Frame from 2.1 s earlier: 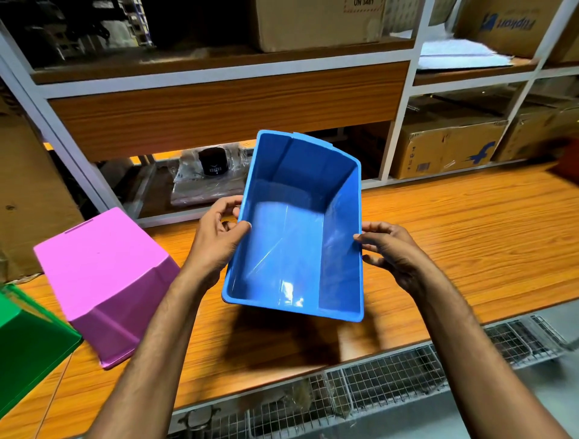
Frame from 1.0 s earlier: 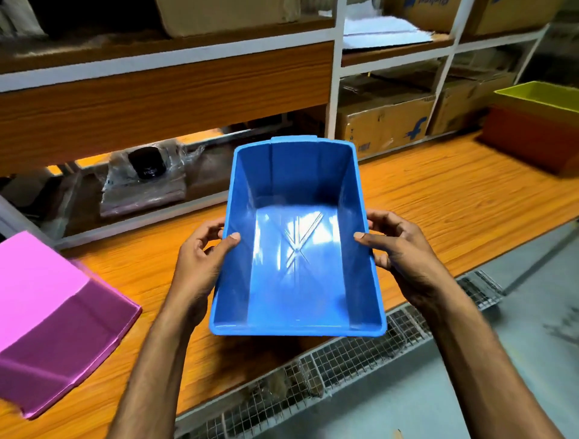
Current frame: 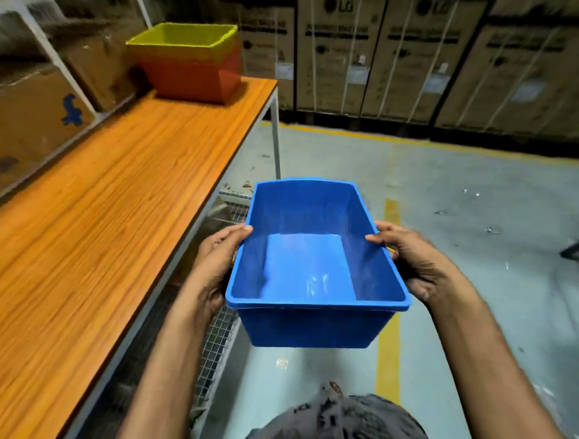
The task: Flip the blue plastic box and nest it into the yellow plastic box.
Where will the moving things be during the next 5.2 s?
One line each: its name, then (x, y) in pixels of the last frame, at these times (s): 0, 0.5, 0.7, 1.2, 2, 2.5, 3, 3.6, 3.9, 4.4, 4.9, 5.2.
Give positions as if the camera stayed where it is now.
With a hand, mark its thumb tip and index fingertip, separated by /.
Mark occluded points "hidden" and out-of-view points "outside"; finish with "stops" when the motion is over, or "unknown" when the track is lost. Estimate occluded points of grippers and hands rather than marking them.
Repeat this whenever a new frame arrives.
blue plastic box: (312, 262) (364, 146) (358, 112) (338, 37) outside outside outside outside outside outside outside outside
left hand: (256, 229)/(263, 225) (327, 152)/(318, 141) (325, 116)/(315, 108) (311, 41)/(303, 36) outside outside outside outside outside outside outside outside
right hand: (370, 239)/(361, 223) (403, 166)/(408, 138) (393, 133)/(398, 108) (370, 45)/(370, 23) outside outside outside outside outside outside outside outside

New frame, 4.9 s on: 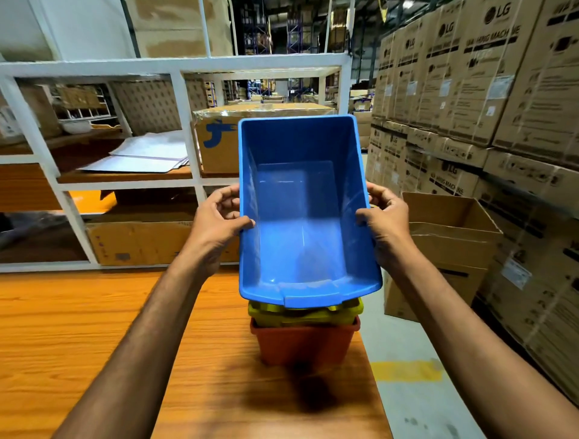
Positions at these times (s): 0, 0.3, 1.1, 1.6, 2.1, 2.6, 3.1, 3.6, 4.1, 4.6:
blue plastic box: (306, 213) (294, 218) (299, 258) (303, 267) (302, 271) (302, 274) (305, 268) (305, 227) (286, 204) (294, 208)
left hand: (251, 222)/(243, 190) (247, 226)/(240, 197) (259, 246)/(260, 239) (261, 263)/(262, 255) (259, 262)/(257, 256) (261, 280)/(253, 266) (260, 269)/(254, 260) (252, 226)/(251, 219) (270, 160)/(281, 120) (262, 157)/(252, 139)
right hand: (357, 224)/(357, 189) (343, 229)/(340, 192) (339, 244)/(333, 236) (346, 262)/(339, 254) (346, 263)/(342, 256) (338, 275)/(346, 263) (338, 262)/(346, 255) (346, 205)/(342, 202) (326, 173)/(312, 152) (346, 151)/(340, 126)

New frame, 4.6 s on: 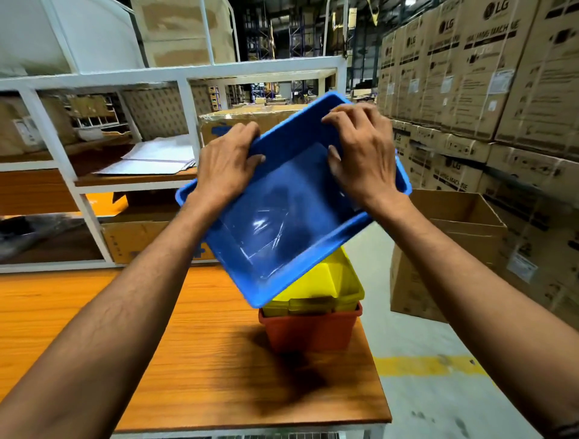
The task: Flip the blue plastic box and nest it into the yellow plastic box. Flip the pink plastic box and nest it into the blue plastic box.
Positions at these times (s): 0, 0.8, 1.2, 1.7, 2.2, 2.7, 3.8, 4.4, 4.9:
blue plastic box: (291, 199) (281, 156) (286, 170) (301, 217) (305, 250) (305, 255) (305, 255) hidden hidden
left hand: (262, 154)/(252, 138) (232, 164)/(222, 163) (247, 193)/(230, 166) (257, 202)/(256, 198) (264, 233)/(264, 233) (261, 234)/(258, 226) outside outside outside
right hand: (338, 146)/(332, 123) (333, 191)/(334, 156) (342, 192)/(340, 157) (342, 215)/(336, 199) (341, 244)/(339, 237) (345, 240)/(347, 227) outside outside outside

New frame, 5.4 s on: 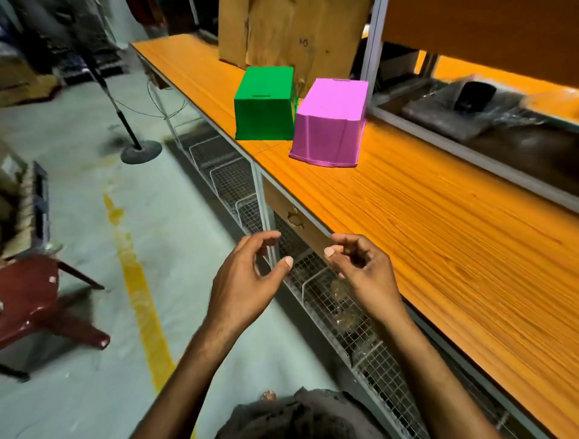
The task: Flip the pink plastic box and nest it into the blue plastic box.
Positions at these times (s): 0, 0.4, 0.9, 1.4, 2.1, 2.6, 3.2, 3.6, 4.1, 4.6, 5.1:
pink plastic box: (330, 121) (330, 121) (333, 120) (354, 69) (359, 102) (357, 102) (360, 95) (359, 118) (342, 153) (343, 258) outside
left hand: (289, 258)/(281, 234) (282, 168)/(278, 154) (304, 145)/(296, 129) (308, 88)/(303, 65) (301, 82)/(308, 63) (310, 77)/(314, 63) (316, 118)/(322, 99) (310, 101)/(323, 86) (305, 117)/(323, 111) (318, 198)/(345, 193) outside
right hand: (329, 253)/(331, 239) (315, 170)/(320, 163) (333, 150)/(356, 137) (347, 91)/(374, 67) (402, 61)/(416, 56) (357, 116)/(382, 77) (326, 94)/(338, 51) (354, 115)/(382, 80) (343, 169)/(377, 149) (320, 319)/(381, 298) outside

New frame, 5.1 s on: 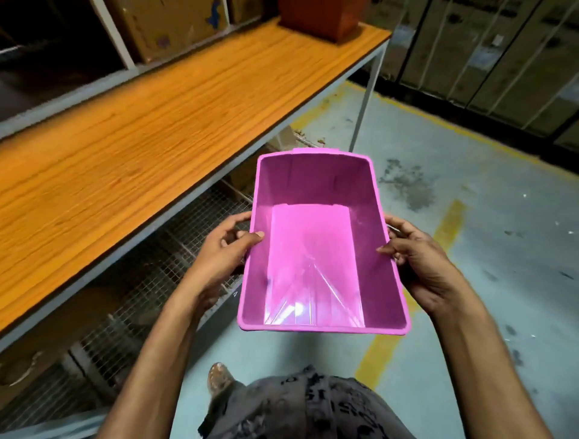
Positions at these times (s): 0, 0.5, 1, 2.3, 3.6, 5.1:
pink plastic box: (320, 243) (410, 188) (465, 96) outside outside outside
left hand: (266, 230)/(263, 210) (372, 169)/(374, 150) (440, 74)/(435, 60) outside outside outside
right hand: (386, 258)/(375, 222) (464, 208)/(466, 177) (507, 119)/(529, 86) outside outside outside

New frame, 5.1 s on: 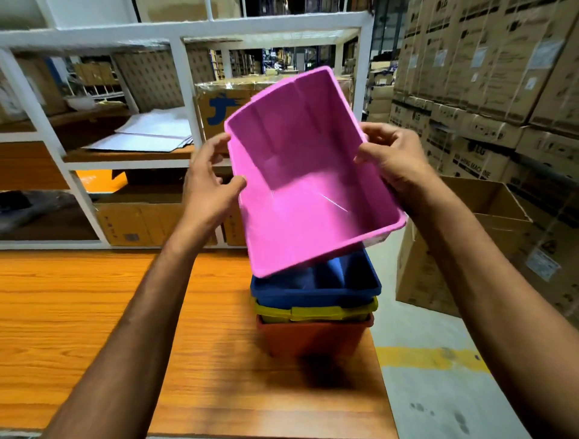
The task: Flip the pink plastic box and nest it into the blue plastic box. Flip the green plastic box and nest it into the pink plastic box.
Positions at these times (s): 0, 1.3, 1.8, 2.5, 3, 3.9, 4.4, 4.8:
pink plastic box: (309, 174) (294, 147) (310, 216) (314, 233) (306, 230) (306, 230) hidden hidden
left hand: (241, 177)/(230, 135) (244, 140)/(228, 140) (258, 184)/(259, 189) (265, 217)/(265, 221) (256, 209)/(247, 203) outside outside outside
right hand: (359, 162)/(347, 135) (352, 175)/(350, 157) (355, 195)/(355, 195) (355, 221)/(354, 220) (363, 214)/(371, 197) outside outside outside

